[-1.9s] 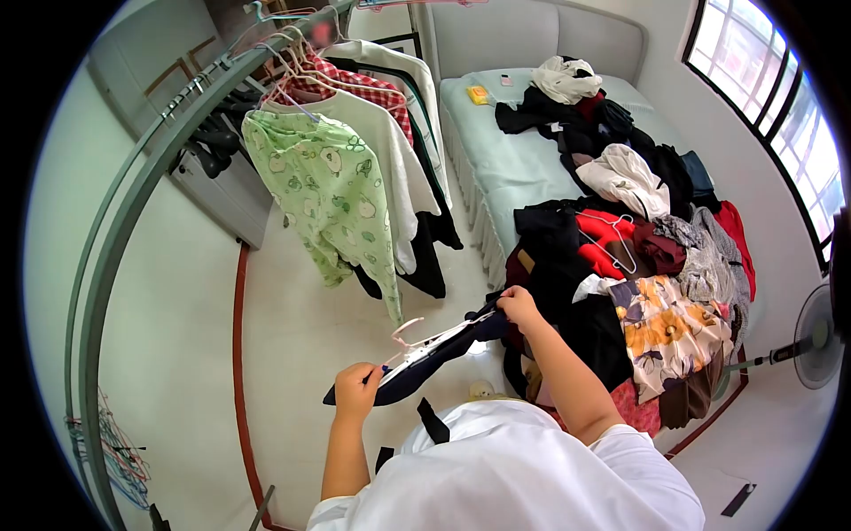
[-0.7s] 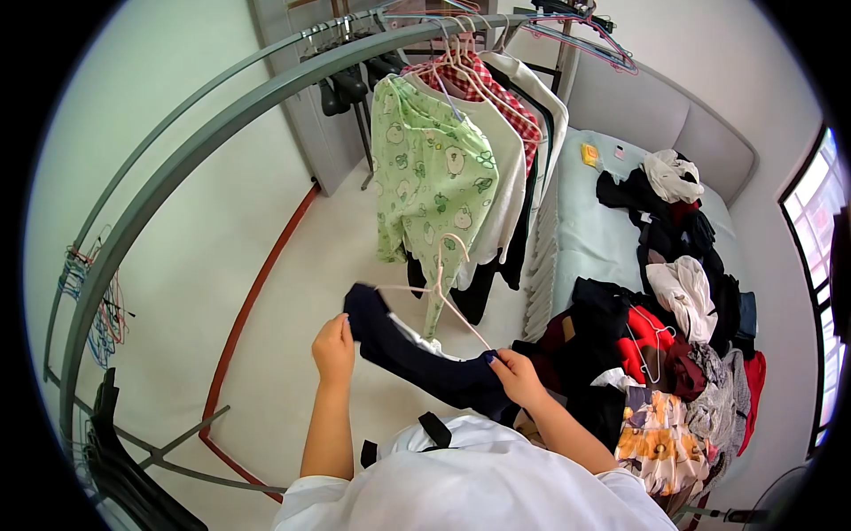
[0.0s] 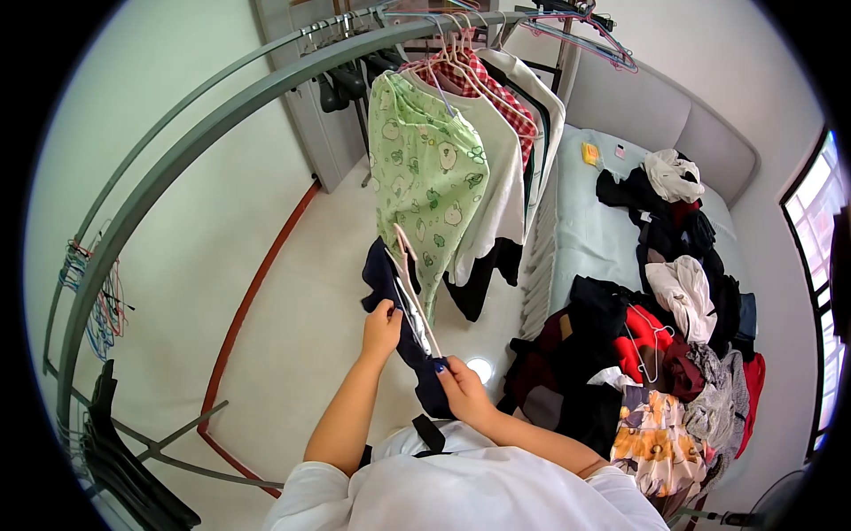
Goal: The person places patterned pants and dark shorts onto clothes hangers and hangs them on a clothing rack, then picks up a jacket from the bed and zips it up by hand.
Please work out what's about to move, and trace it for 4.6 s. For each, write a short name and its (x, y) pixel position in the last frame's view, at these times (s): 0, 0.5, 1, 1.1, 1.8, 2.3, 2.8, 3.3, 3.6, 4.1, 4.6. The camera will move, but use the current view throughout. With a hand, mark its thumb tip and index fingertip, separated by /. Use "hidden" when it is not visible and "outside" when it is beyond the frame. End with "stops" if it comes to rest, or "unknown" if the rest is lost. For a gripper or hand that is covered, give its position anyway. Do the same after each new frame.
navy top with white neck tie: (410, 339) (371, 347) (339, 321) (341, 323) (382, 358) (421, 290) (437, 208) (444, 204) (443, 207) (421, 198) (423, 200)
pale pink hanger: (407, 276) (337, 289) (307, 294) (311, 301) (377, 276) (396, 132) (421, 64) (422, 61) stops
left hand: (399, 310)/(394, 310) (341, 311)/(349, 306) (295, 312)/(292, 319) (300, 316)/(293, 325) (362, 286)/(347, 297) (380, 137)/(371, 142) (378, 85)/(373, 71) (367, 104)/(361, 96) (371, 99)/(367, 95) (364, 103)/(356, 87) (442, 232)/(441, 209)
right hand: (438, 370)/(435, 377) (376, 389)/(376, 365) (449, 336)/(454, 312) (454, 327)/(460, 298) (475, 308)/(477, 305) (465, 215)/(469, 221) (462, 130)/(467, 142) (480, 126)/(489, 123) (479, 129)/(486, 124) (478, 145)/(491, 134) (473, 221)/(485, 221)

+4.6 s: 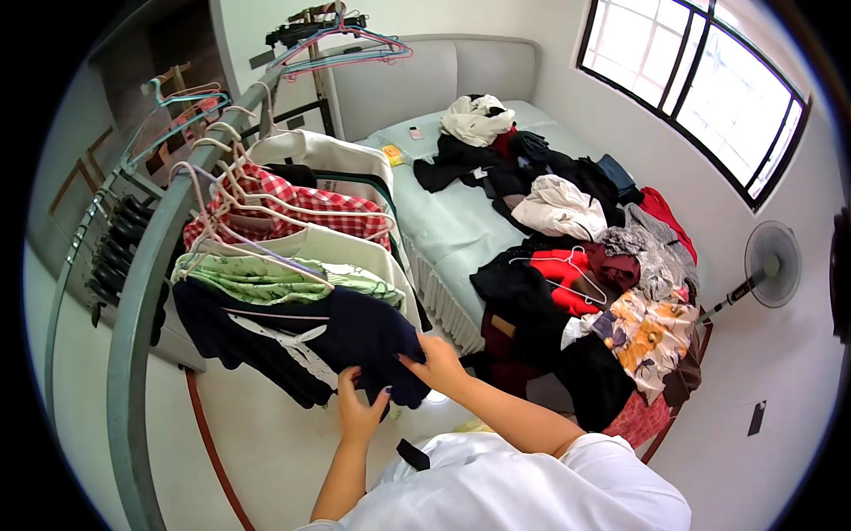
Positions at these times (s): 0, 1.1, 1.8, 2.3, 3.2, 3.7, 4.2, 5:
navy top with white neck tie: (303, 340) (371, 403) (371, 403) (371, 403) (371, 403) (371, 403) (371, 403) hidden
white jacket with black zipper: (558, 207) (558, 207) (558, 207) (558, 207) (562, 212) (577, 205) (644, 213) (615, 265)
white wire hanger: (564, 275) (564, 275) (561, 270) (558, 262) (550, 258) stops
small black garment: (503, 284) (503, 284) (506, 280) (506, 252) (491, 264) stops
left hand: (381, 387)/(357, 367) (518, 294)/(513, 280) (534, 296)/(520, 286) (515, 236)/(508, 232) (545, 285)/(537, 275) (534, 281)/(526, 273) (544, 267)/(538, 259) (557, 288)/(556, 283)
right hand: (401, 358)/(410, 346) (566, 281)/(572, 277) (584, 275)/(586, 269) (579, 263)/(582, 260) (570, 239)/(572, 235) (620, 219)/(616, 215) (688, 222)/(683, 214) (629, 329)/(629, 332)

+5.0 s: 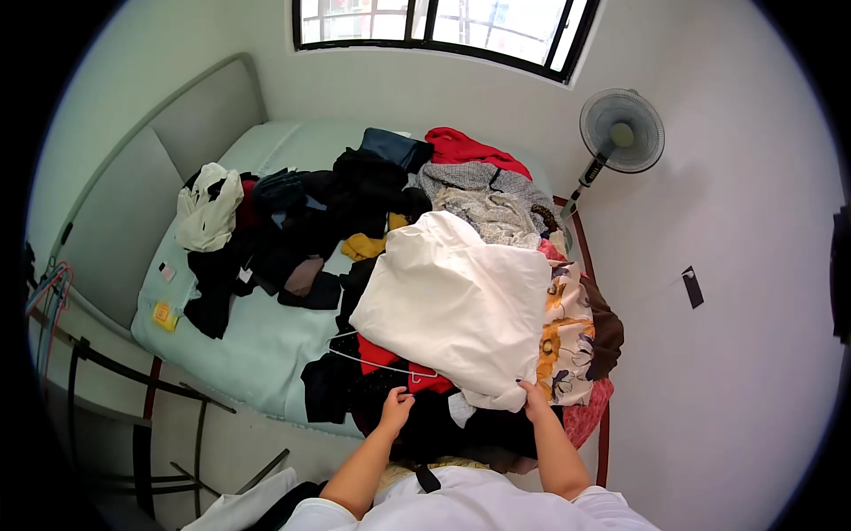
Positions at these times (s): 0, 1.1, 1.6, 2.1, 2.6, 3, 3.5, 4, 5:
white jacket with black zipper: (455, 305) (484, 273) (570, 245) (527, 321) (514, 325) (512, 324) (505, 320) (514, 320) (521, 343)
left hand: (411, 399)/(405, 388) (473, 308)/(448, 303) (472, 312)/(477, 312) (456, 353)/(435, 323) (467, 375)/(457, 344) (464, 362)/(455, 334) (455, 376)/(449, 372) (467, 317)/(454, 291) (455, 326)/(444, 332)
right hand: (520, 382)/(521, 374) (554, 285)/(563, 270) (528, 314)/(528, 295) (481, 371)/(482, 356) (504, 382)/(508, 385) (509, 336)/(517, 324) (516, 313)/(535, 298) (547, 368)/(543, 349) (489, 351)/(488, 335)

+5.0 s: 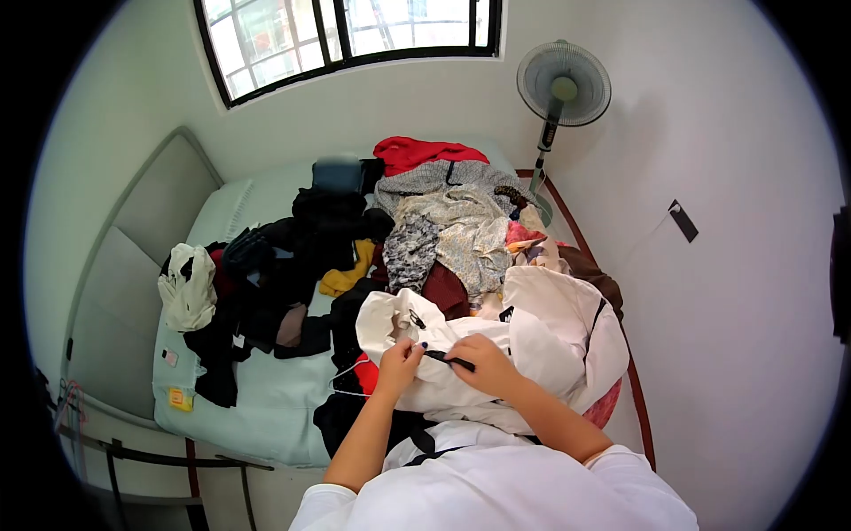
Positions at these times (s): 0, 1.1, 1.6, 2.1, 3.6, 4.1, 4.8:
white jacket with black zipper: (499, 345) (483, 350) (483, 350) (481, 351) (485, 354) (485, 352) (473, 356)
left hand: (423, 347)/(415, 355) (414, 355)/(403, 372) (414, 355)/(403, 371) (415, 355)/(403, 371) (392, 340)/(388, 356) (406, 358)/(392, 342) (405, 390)/(409, 381)
right hand: (458, 366)/(452, 351) (428, 375)/(432, 367) (431, 375)/(429, 362) (431, 372)/(432, 363) (502, 375)/(504, 380) (491, 382)/(513, 360) (561, 251)/(560, 244)

